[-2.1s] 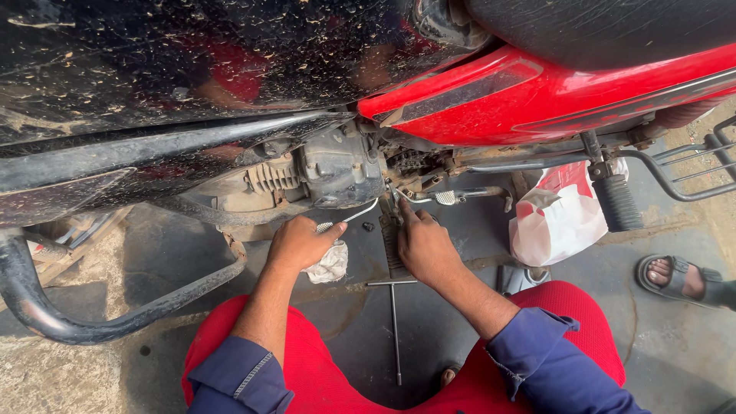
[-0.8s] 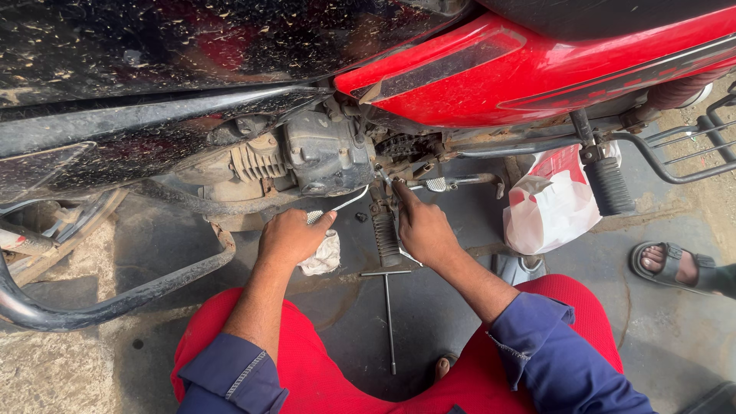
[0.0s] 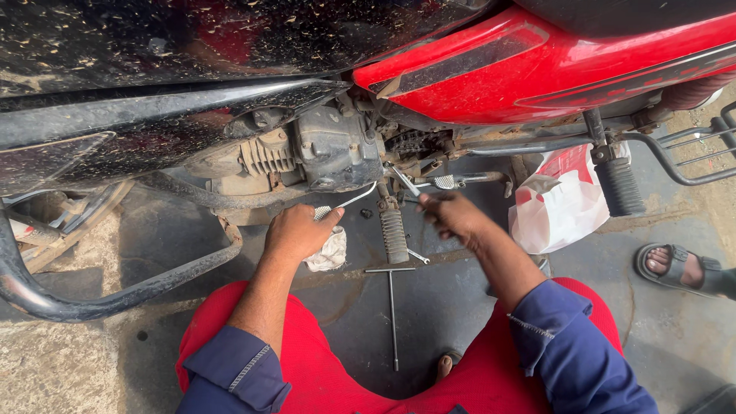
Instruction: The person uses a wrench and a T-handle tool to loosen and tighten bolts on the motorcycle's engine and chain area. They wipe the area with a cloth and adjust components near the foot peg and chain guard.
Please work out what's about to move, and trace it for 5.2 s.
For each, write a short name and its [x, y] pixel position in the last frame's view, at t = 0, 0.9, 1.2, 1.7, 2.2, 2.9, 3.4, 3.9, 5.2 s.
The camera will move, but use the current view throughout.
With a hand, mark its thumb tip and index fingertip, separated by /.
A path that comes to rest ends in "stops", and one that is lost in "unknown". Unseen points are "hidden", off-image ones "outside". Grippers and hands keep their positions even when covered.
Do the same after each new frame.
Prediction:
long silver combination wrench: [414, 191] [408, 197] [406, 206] [413, 197] [400, 208] [405, 201] [425, 187] [408, 197] [428, 184]
right hand: [421, 195]/[417, 213] [415, 196]/[412, 216] [411, 200]/[407, 219] [423, 196]/[420, 216] [408, 200]/[400, 216] [409, 200]/[404, 220] [433, 192]/[438, 209] [412, 200]/[407, 220] [432, 189]/[433, 210]

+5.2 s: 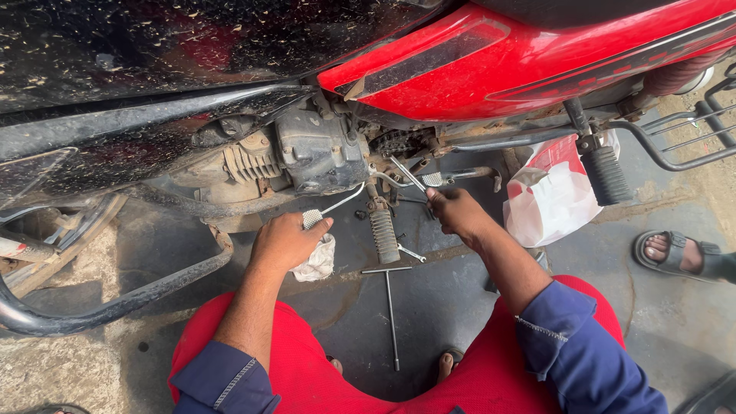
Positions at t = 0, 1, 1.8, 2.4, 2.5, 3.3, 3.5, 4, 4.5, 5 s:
long silver combination wrench: [419, 184] [391, 211] [385, 211] [404, 202] [393, 210] [413, 195] [412, 194] [413, 191] [402, 211] [411, 198]
crumpled white cloth: [315, 259] [376, 244] [373, 240] [377, 239] [379, 240] [378, 243] stops
left hand: [330, 222]/[307, 228] [371, 211]/[370, 160] [365, 198]/[363, 163] [365, 200]/[369, 161] [367, 198]/[369, 163] [368, 205]/[368, 165] stops
right hand: [423, 189]/[424, 210] [392, 212]/[394, 236] [390, 216]/[388, 237] [410, 208]/[408, 224] [400, 219]/[397, 234] [419, 203]/[415, 214] [424, 199]/[417, 210] [428, 198]/[427, 207] [399, 228]/[396, 233] [422, 204]/[420, 215]

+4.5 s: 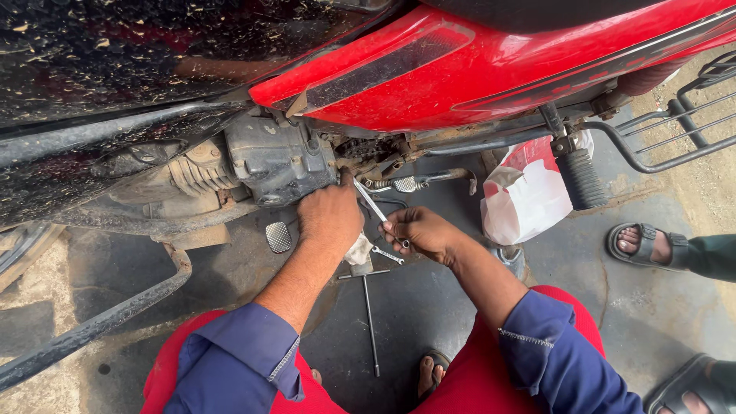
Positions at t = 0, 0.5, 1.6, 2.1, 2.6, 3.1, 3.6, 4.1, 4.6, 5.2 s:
long silver combination wrench: [378, 212] [387, 198] [388, 191] [379, 209] [383, 196] [371, 215] [389, 194] [387, 194] [389, 188] [382, 202]
right hand: [375, 230]/[373, 234] [399, 204]/[397, 215] [405, 199]/[405, 208] [391, 224]/[385, 222] [397, 209]/[393, 222] [376, 229]/[370, 239] [404, 207]/[402, 219] [402, 198]/[399, 213] [402, 196]/[397, 211] [396, 215]/[390, 225]

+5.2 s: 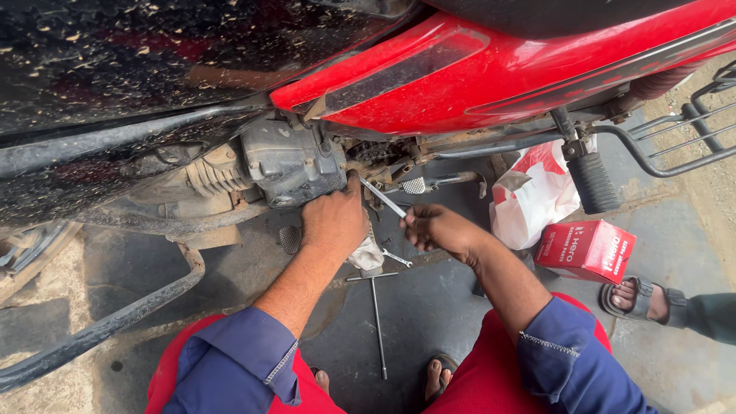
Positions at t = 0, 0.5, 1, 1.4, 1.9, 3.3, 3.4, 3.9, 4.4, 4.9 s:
long silver combination wrench: [392, 206] [396, 195] [398, 192] [375, 232] [378, 217] [379, 216] [383, 211] [376, 222] [382, 217] [393, 208]
right hand: [406, 219]/[401, 229] [415, 204]/[411, 219] [415, 204]/[413, 217] [380, 237]/[373, 249] [380, 225]/[378, 244] [384, 221]/[384, 237] [390, 219]/[391, 231] [380, 232]/[380, 243] [388, 230]/[384, 240] [399, 226]/[399, 234]

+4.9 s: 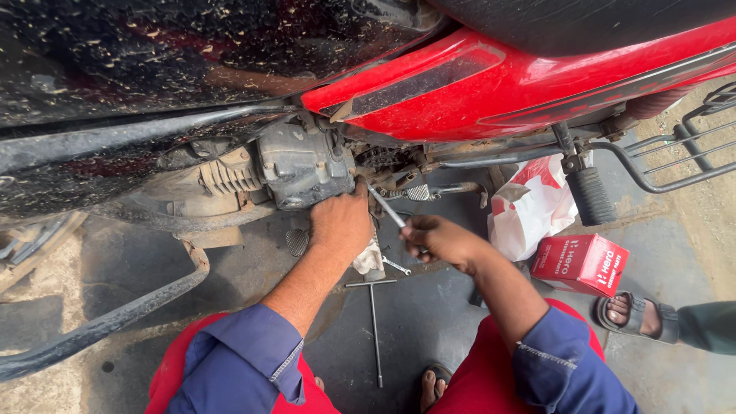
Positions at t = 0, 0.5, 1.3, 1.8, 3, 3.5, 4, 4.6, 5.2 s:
long silver combination wrench: [396, 217] [397, 212] [377, 232] [384, 226] [381, 228] [381, 228] [385, 223] [377, 232] [384, 223]
right hand: [401, 235]/[400, 242] [406, 225]/[406, 232] [381, 239]/[378, 248] [388, 242]/[388, 249] [389, 236]/[388, 247] [387, 239]/[384, 252] [392, 237]/[389, 250] [385, 244]/[384, 257] [392, 231]/[389, 244]

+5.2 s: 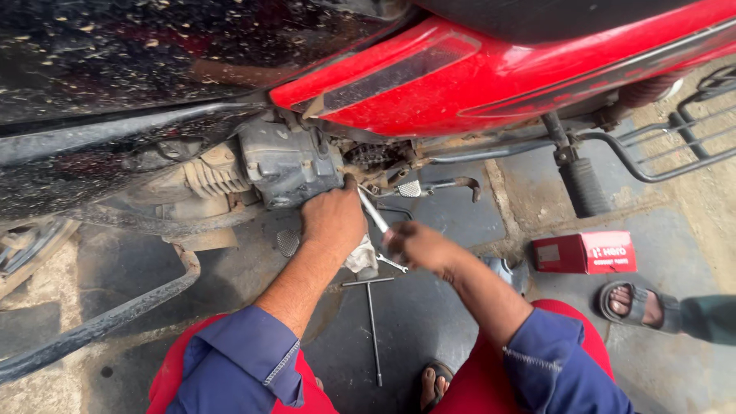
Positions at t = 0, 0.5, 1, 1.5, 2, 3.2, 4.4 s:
long silver combination wrench: [378, 221] [377, 220] [375, 215] [378, 218] [374, 227] hidden [396, 299]
crumpled white cloth: [360, 256] [362, 253] [358, 251] [356, 255] [359, 255] [275, 267] [278, 262]
left hand: [348, 210]/[345, 182] [350, 204]/[345, 179] [352, 205]/[347, 165] [346, 212]/[341, 175] [348, 211]/[342, 177] [290, 232]/[271, 230] [308, 231]/[285, 244]
right hand: [386, 229]/[385, 241] [377, 230]/[376, 248] [383, 221]/[382, 237] [384, 230]/[382, 235] [379, 236]/[378, 250] [421, 294]/[420, 288] [365, 181]/[371, 178]

